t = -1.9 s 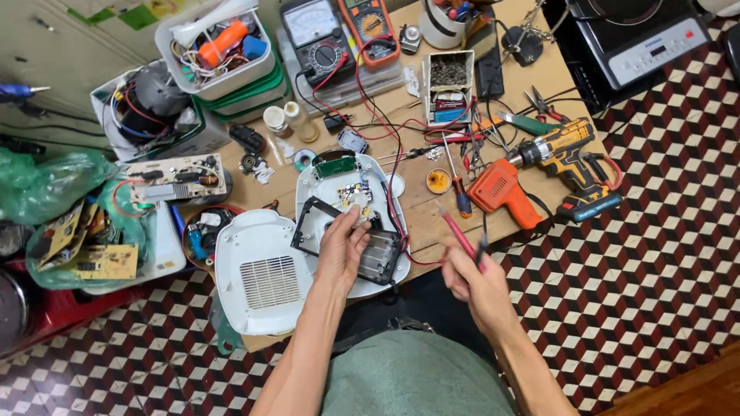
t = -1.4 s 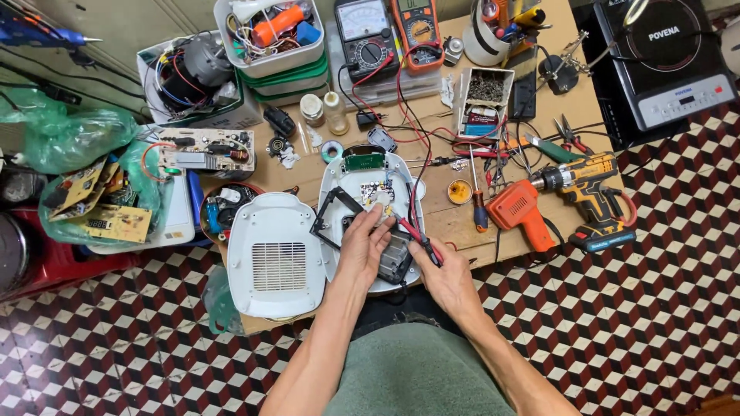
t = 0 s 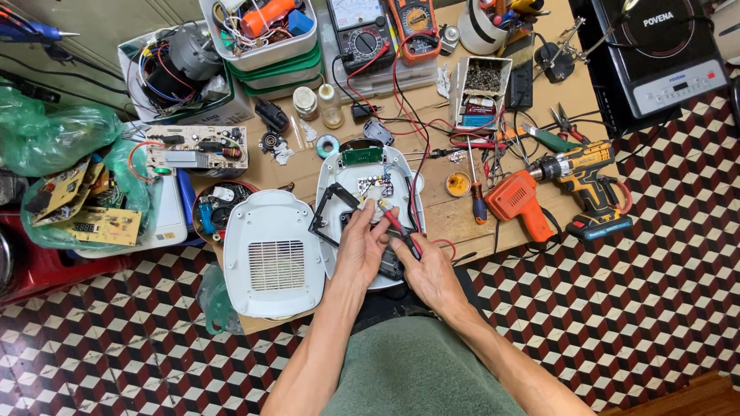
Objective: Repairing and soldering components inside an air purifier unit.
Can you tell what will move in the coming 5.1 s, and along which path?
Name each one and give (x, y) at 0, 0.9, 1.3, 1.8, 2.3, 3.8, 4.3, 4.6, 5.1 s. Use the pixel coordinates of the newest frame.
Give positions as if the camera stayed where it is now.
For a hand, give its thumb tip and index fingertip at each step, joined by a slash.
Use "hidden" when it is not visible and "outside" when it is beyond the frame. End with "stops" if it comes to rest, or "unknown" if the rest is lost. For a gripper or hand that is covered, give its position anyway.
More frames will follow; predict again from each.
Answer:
red multimeter probe: (395, 223) (394, 224) (394, 225) (395, 223) (424, 211) (395, 216) (401, 212) (407, 215) (398, 218)
black multimeter probe: (406, 239) (402, 235) (402, 235) (400, 234) (440, 218) (411, 232) (414, 229) (415, 229) (409, 234)
right hand: (396, 243)/(399, 244) (397, 243)/(404, 230) (397, 244)/(403, 229) (397, 242)/(405, 227) (436, 229)/(443, 215) (408, 233)/(412, 218) (415, 235)/(418, 214) (415, 232)/(419, 212) (405, 235)/(411, 217)

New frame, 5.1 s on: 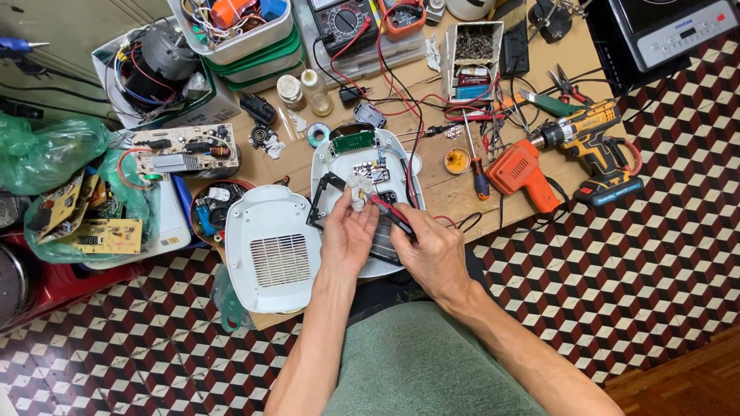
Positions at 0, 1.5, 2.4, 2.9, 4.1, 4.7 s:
red multimeter probe: (387, 208) (399, 233) (401, 250) (399, 249) stops
black multimeter probe: (400, 223) (425, 270) (409, 227) stops
white tissue: (360, 193) (362, 190) (380, 205) stops
small wired circuit board: (363, 194) (353, 184) (379, 193) stops
left hand: (348, 193)/(356, 190) (357, 188)/(361, 184) (385, 203)/(381, 194) stops
right hand: (397, 225)/(400, 205) (414, 280)/(403, 262) (398, 201)/(393, 195) stops

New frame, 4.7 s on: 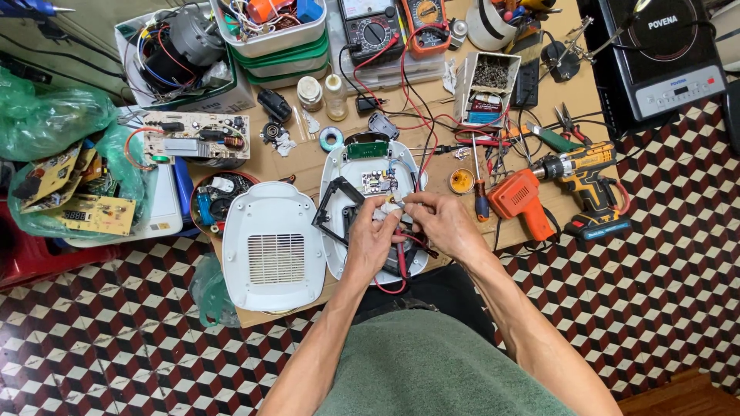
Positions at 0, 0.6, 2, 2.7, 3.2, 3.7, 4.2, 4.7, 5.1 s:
red multimeter probe: (401, 257) (404, 252) (405, 251) (410, 247) (411, 242) (412, 251) (412, 251) (518, 146) (528, 1)
black multimeter probe: (416, 236) (420, 236) (423, 236) (439, 217) (430, 231) (425, 231) (423, 230) (540, 133) (563, 2)
white tissue: (391, 211) (396, 209) (396, 207) (394, 205) (393, 203) (394, 204) (394, 202) (383, 194) (379, 195)
left hand: (398, 212)/(394, 202) (402, 210)/(401, 195) (403, 209)/(401, 195) (403, 205)/(399, 195) (399, 201)/(395, 193) (401, 203)/(398, 193) (400, 203)/(398, 194) (387, 198)/(388, 196) (384, 198)/(383, 200)
right hand: (410, 207)/(406, 203) (416, 203)/(413, 199) (415, 203)/(411, 201) (425, 228)/(422, 232) (411, 237)/(416, 241) (408, 240)/(413, 239) (410, 239)/(413, 238) (521, 129)/(512, 137) outside

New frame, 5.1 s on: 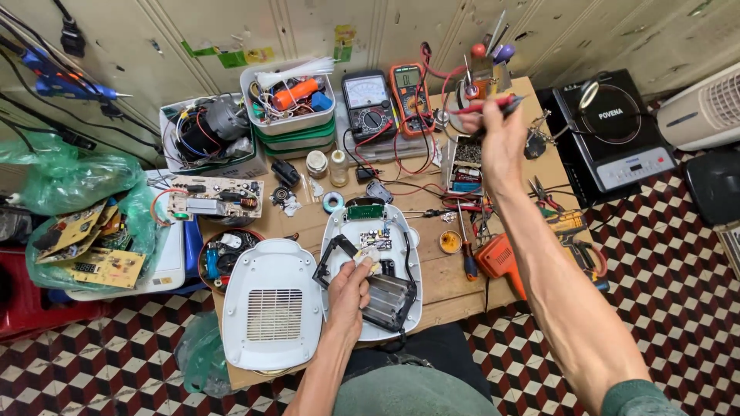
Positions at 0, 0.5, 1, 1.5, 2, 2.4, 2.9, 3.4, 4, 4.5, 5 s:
red multimeter probe: (480, 107) (390, 181) stops
black multimeter probe: (506, 109) (405, 184) stops
white tissue: (365, 259) (366, 254) (372, 260) (378, 266) (379, 269) (378, 271) (379, 268) (378, 269) (378, 269) (381, 268) (388, 278)
small wired circuit board: (372, 263) (373, 260) (374, 264) (379, 260) (385, 269) (379, 264) (384, 268) stops
left hand: (370, 262)/(368, 263) (366, 259)/(364, 261) (359, 262)/(364, 262) (386, 272)/(384, 264) (380, 269)/(382, 266) (378, 270)/(377, 269) (384, 270)/(383, 268) (380, 270)/(380, 270) (380, 269)/(380, 270) (379, 269)/(381, 267) (391, 282)/(387, 269)
right hand: (493, 99)/(488, 102) (433, 185)/(418, 154) (398, 261)/(391, 259) (402, 260)/(399, 252) (401, 271)/(397, 261) (394, 273)/(391, 268) (394, 268)/(393, 269) (394, 268)/(391, 270) (392, 270)/(390, 270) (395, 274)/(390, 272) (395, 263)/(392, 262)

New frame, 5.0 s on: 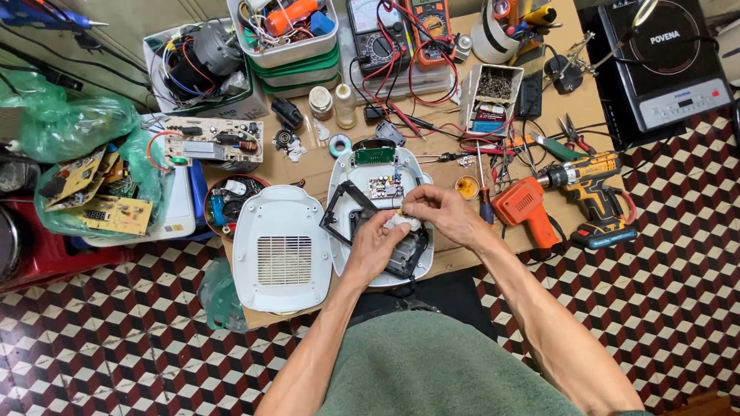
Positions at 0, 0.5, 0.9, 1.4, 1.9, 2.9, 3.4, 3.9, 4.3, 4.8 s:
white tissue: (401, 223) (401, 225) (402, 225) (404, 226) (404, 224) (412, 217) (409, 216) (357, 176) (342, 286) (372, 177)
small wired circuit board: (401, 211) (401, 212) (404, 213) (404, 214) (405, 212) (417, 205) (414, 200) (430, 203) (438, 200) (419, 207)
left hand: (404, 227)/(401, 214) (405, 230)/(406, 220) (407, 230)/(406, 221) (408, 232)/(410, 224) (410, 229)/(410, 222) (408, 200)/(413, 200) (406, 212)/(408, 202) (356, 169)/(354, 156) (342, 246)/(350, 224) (395, 210)/(393, 195)
right hand: (409, 207)/(406, 206) (406, 214)/(405, 209) (407, 214)/(405, 209) (410, 216)/(408, 211) (412, 214)/(410, 209) (427, 236)/(429, 228) (420, 209)/(421, 202) (435, 201)/(436, 195) (448, 196)/(445, 188) (426, 207)/(423, 201)

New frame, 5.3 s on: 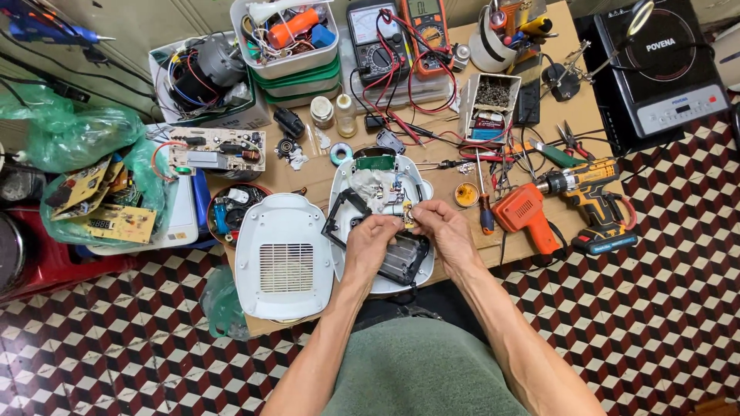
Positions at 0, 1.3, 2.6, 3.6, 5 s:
small wired circuit board: (408, 214) (406, 218) (410, 222) (374, 216) (401, 230)
orange soldering gun: (521, 213) (521, 213) (521, 216) (518, 211) (555, 205)
left hand: (396, 222)/(399, 225) (383, 216)/(392, 211) (412, 217)/(415, 220) (364, 218)/(374, 212) (408, 242)/(403, 234)
right hand: (417, 211)/(415, 209) (417, 213)/(410, 210) (526, 242)/(541, 223) (524, 233)/(531, 207) (521, 229)/(521, 226)

